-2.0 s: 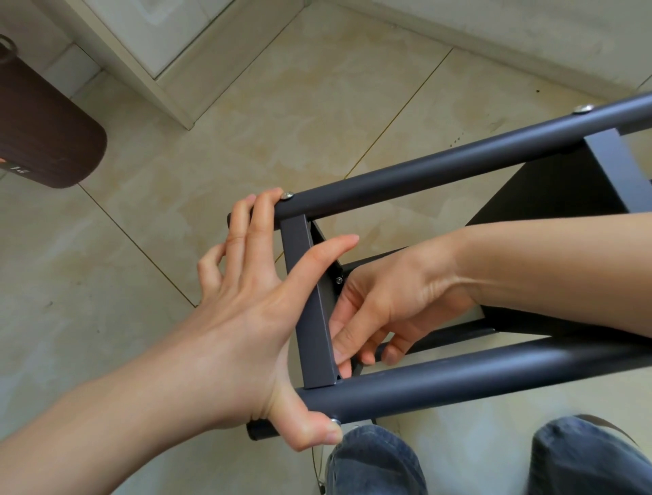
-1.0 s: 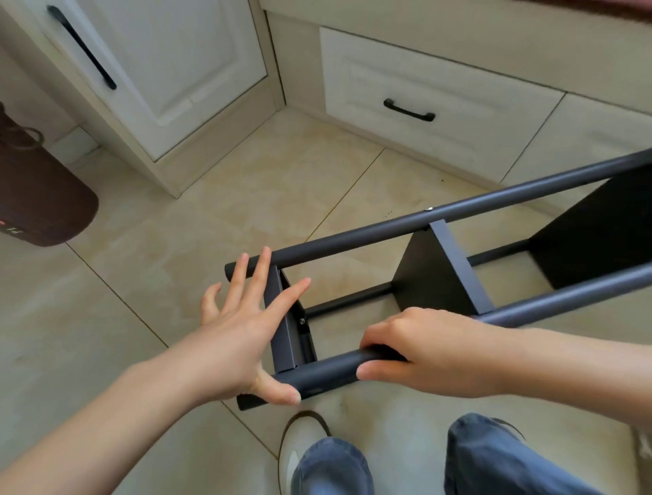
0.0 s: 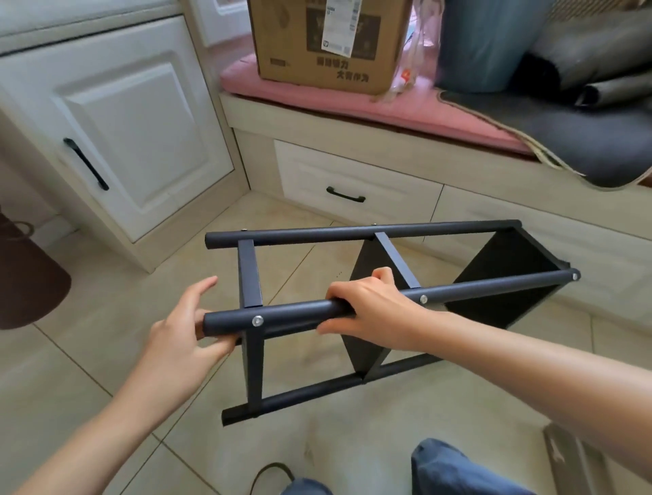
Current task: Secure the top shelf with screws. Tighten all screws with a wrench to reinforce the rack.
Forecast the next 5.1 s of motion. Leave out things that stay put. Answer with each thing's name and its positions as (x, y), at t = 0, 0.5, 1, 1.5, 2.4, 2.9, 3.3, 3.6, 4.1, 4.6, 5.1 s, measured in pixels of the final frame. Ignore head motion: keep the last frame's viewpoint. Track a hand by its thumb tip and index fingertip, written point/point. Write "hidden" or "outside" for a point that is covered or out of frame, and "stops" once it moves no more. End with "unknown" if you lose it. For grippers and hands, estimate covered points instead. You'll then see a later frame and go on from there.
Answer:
black three-tier rack: (372, 327) (364, 323) (413, 314) (488, 312) (529, 333) (583, 347) outside (602, 361) (645, 391) (636, 387) (620, 379)
small silver wrench: hidden hidden hidden hidden hidden hidden (604, 476) (604, 476) (559, 440) (626, 443) outside
left hand: (234, 337)/(221, 277) (239, 263)/(242, 226) (274, 255)/(315, 146) (424, 196)/(495, 131) (520, 214)/(590, 169) (579, 211)/outside outside outside outside outside outside
right hand: (312, 323)/(333, 311) (354, 267)/(366, 256) (469, 225)/(493, 235) (602, 282)/(624, 313) (637, 317)/outside outside outside outside (570, 449)/(565, 446) (557, 448)/(561, 448) outside

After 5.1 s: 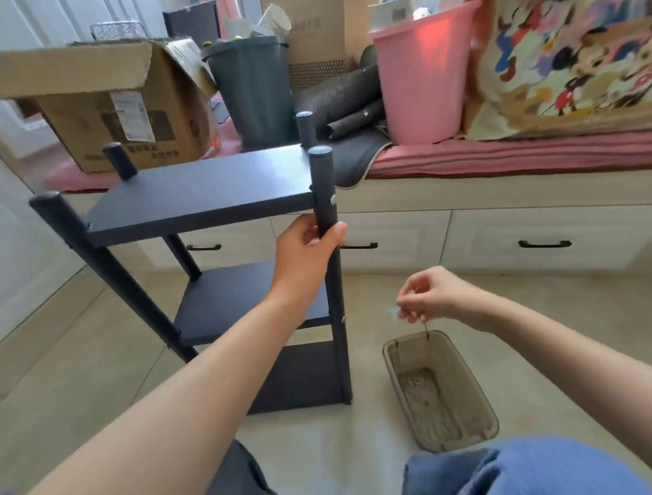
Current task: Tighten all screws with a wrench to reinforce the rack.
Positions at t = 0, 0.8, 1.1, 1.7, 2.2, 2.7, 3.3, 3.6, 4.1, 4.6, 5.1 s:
black three-tier rack: (244, 301) (218, 352) (203, 357) (213, 327) (195, 331) (195, 337) (199, 335) (201, 335) (205, 336) (198, 338) (192, 341)
small silver wrench: (399, 309) (289, 272) (302, 267) (283, 255) (271, 269) (252, 265) (258, 268) (259, 271) (267, 257) (262, 256) (262, 261)
left hand: (343, 221)/(341, 221) (228, 292)/(243, 278) (241, 266)/(204, 225) (251, 263)/(248, 214) (222, 265)/(212, 224) (218, 282)/(168, 215) (223, 274)/(185, 206) (226, 269)/(220, 228) (228, 267)/(239, 227) (228, 266)/(236, 229) (227, 268)/(229, 227)
right hand: (398, 304)/(401, 310) (304, 279)/(290, 272) (321, 277)/(307, 272) (305, 267)/(296, 264) (284, 274)/(280, 272) (257, 268)/(253, 265) (262, 277)/(260, 273) (264, 279)/(260, 273) (285, 257)/(275, 255) (279, 253)/(269, 249) (276, 262)/(264, 257)

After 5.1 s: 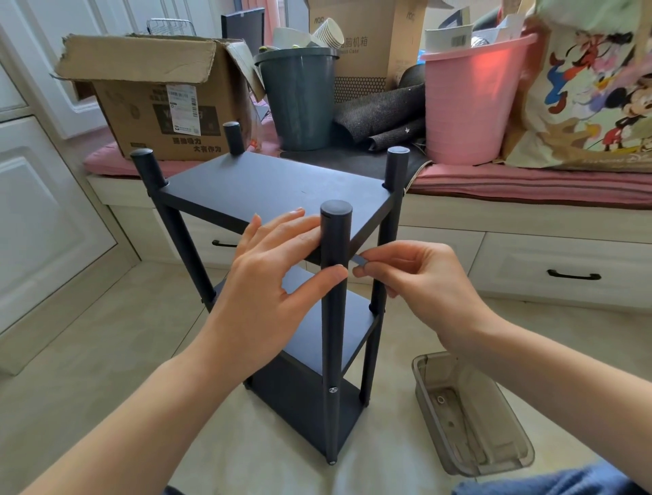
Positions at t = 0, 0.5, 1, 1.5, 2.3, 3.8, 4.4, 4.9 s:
black three-tier rack: (311, 332) (311, 332) (314, 330) (315, 330) (317, 328) (331, 323) (326, 312) (298, 312)
small silver wrench: (359, 261) (352, 267) (355, 263) (358, 259) hidden (440, 209) (434, 223) (355, 256)
left hand: (343, 263)/(345, 224) (347, 263)/(344, 226) (344, 265)/(343, 226) (344, 265)/(345, 228) (342, 266)/(341, 226) (345, 278)/(337, 227) (256, 252)/(251, 172) (240, 256)/(271, 193)
right hand: (365, 264)/(357, 257) (350, 274)/(348, 268) (343, 274)/(339, 270) (368, 264)/(359, 259) (342, 276)/(340, 273) (432, 214)/(427, 213) (420, 240)/(412, 245) (354, 274)/(349, 284)

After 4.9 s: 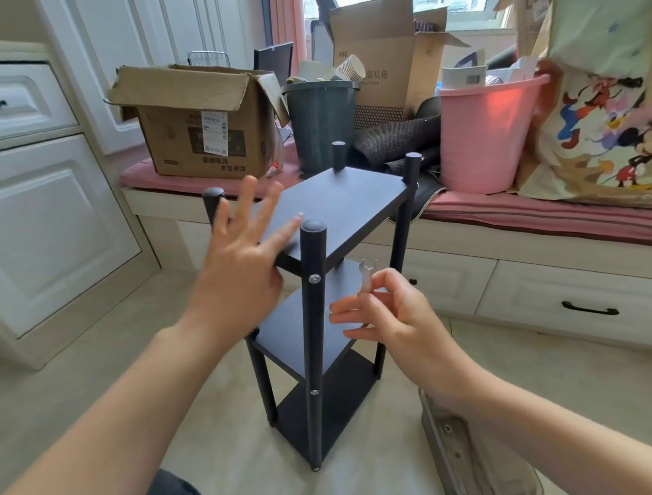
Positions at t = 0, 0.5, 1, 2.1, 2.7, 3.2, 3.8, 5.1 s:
black three-tier rack: (311, 327) (317, 321) (310, 315) (252, 338) (272, 315) (277, 315) (262, 332) (262, 337)
small silver wrench: (366, 278) (345, 290) (317, 291) (207, 268) (203, 270) (208, 266) (214, 261) (213, 263)
left hand: (260, 271)/(292, 216) (338, 271)/(327, 242) (290, 280)/(294, 247) (174, 251)/(185, 229) (181, 255)/(188, 230) (182, 255)/(188, 228) (169, 242)/(185, 227) (177, 242)/(187, 228)
right hand: (364, 294)/(359, 303) (356, 290)/(351, 293) (332, 300)/(323, 300) (213, 279)/(212, 274) (207, 280)/(207, 276) (191, 277)/(187, 275) (222, 272)/(221, 267) (218, 275)/(221, 271)

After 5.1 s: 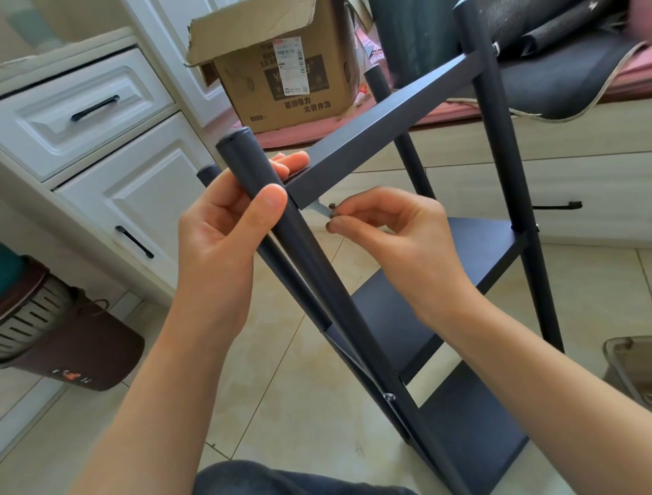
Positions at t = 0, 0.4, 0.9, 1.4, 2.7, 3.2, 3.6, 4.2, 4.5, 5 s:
black three-tier rack: (407, 304) (410, 303) (425, 283) (418, 300) (439, 276) (390, 287) (402, 299) (515, 327) (550, 335) (454, 337)
small silver wrench: (322, 209) (320, 208) (305, 216) (333, 210) outside (619, 83) (584, 93) outside (580, 120) (379, 175)
left hand: (274, 184)/(283, 164) (273, 183)/(281, 161) (272, 182)/(281, 161) (274, 185)/(289, 164) (295, 193)/(239, 139) (600, 218)/(535, 110) (589, 179)/(500, 142) (583, 154)/(515, 137) (423, 76)/(402, 76) (297, 108)/(292, 107)
right hand: (331, 225)/(333, 218) (328, 224)/(330, 220) (307, 228)/(308, 225) (328, 227)/(338, 227) outside (606, 115)/(629, 107) (570, 123)/(621, 119) (645, 95)/outside (608, 161)/(588, 180) (395, 198)/(380, 209)

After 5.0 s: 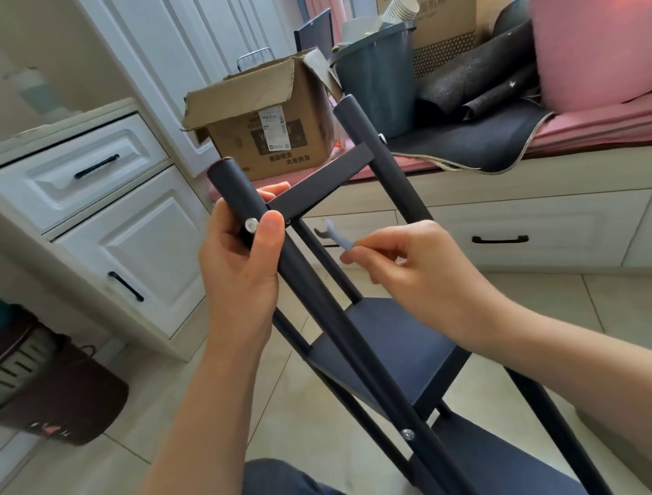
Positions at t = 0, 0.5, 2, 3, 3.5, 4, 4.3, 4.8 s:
black three-tier rack: (387, 352) (371, 357) (372, 360) (372, 361) (370, 365) (379, 357) (380, 357) (376, 364)
small silver wrench: (335, 237) (302, 242) (314, 235) hidden hidden (311, 230) (307, 230) (292, 241)
left hand: (274, 203)/(271, 196) (274, 231)/(274, 192) (277, 228)/(277, 200) (271, 226)/(273, 200) (272, 226)/(273, 199) (223, 219)/(273, 228) (229, 220)/(274, 224) (229, 216)/(277, 203)
right hand: (347, 253)/(338, 260) (315, 252)/(297, 255) (317, 251)/(306, 258) (291, 251)/(275, 259) (281, 254)/(270, 265) (318, 238)/(297, 236) (311, 237)/(292, 233) (294, 252)/(279, 246)

